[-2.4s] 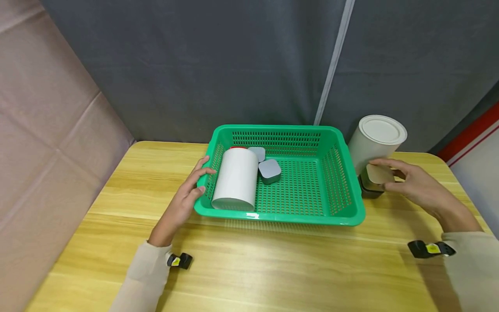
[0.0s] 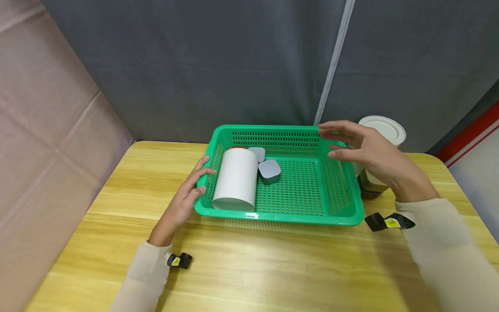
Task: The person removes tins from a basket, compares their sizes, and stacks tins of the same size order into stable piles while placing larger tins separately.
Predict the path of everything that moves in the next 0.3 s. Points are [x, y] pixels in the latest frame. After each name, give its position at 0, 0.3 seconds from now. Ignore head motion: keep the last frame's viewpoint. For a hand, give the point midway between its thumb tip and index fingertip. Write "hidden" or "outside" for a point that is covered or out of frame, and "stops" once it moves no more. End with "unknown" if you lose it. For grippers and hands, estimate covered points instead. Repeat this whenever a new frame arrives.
right hand: [325, 139] [306, 135]

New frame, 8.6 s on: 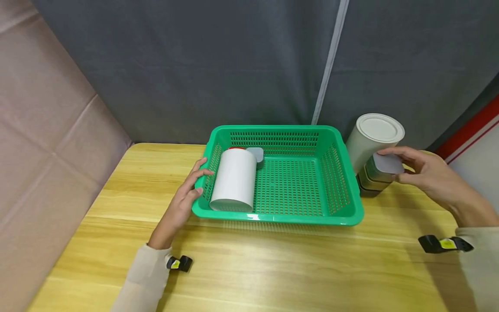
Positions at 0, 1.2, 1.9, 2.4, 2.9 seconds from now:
right hand: [387, 165] [393, 157] [356, 138] [316, 127] [286, 127]

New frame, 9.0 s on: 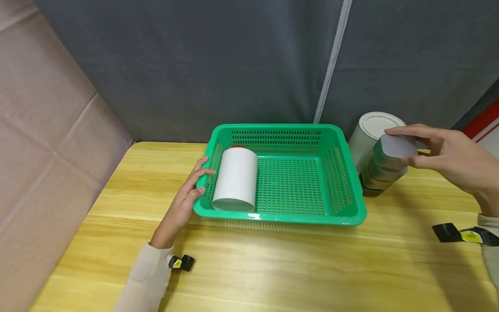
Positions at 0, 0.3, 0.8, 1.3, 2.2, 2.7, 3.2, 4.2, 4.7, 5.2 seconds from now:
right hand: [399, 145] [402, 147] [403, 148] [404, 149] [397, 131] [344, 131] [287, 143] [225, 164] [220, 164] [223, 162]

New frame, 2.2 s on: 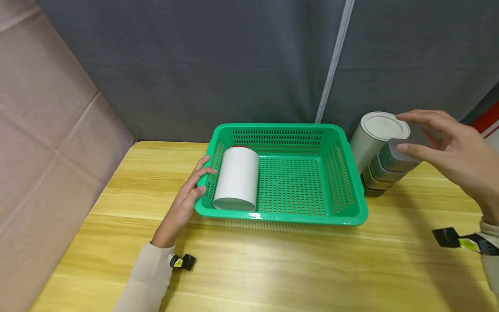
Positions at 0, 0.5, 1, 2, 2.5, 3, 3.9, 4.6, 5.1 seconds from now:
large white cylindrical tin: [237, 179] [237, 179] [237, 179] [236, 177] [236, 177] [237, 177] [242, 177] [248, 174] [253, 162]
right hand: [399, 131] [345, 130] [288, 143] [226, 164] [221, 164] [224, 161] [224, 162] [231, 160] [241, 144]

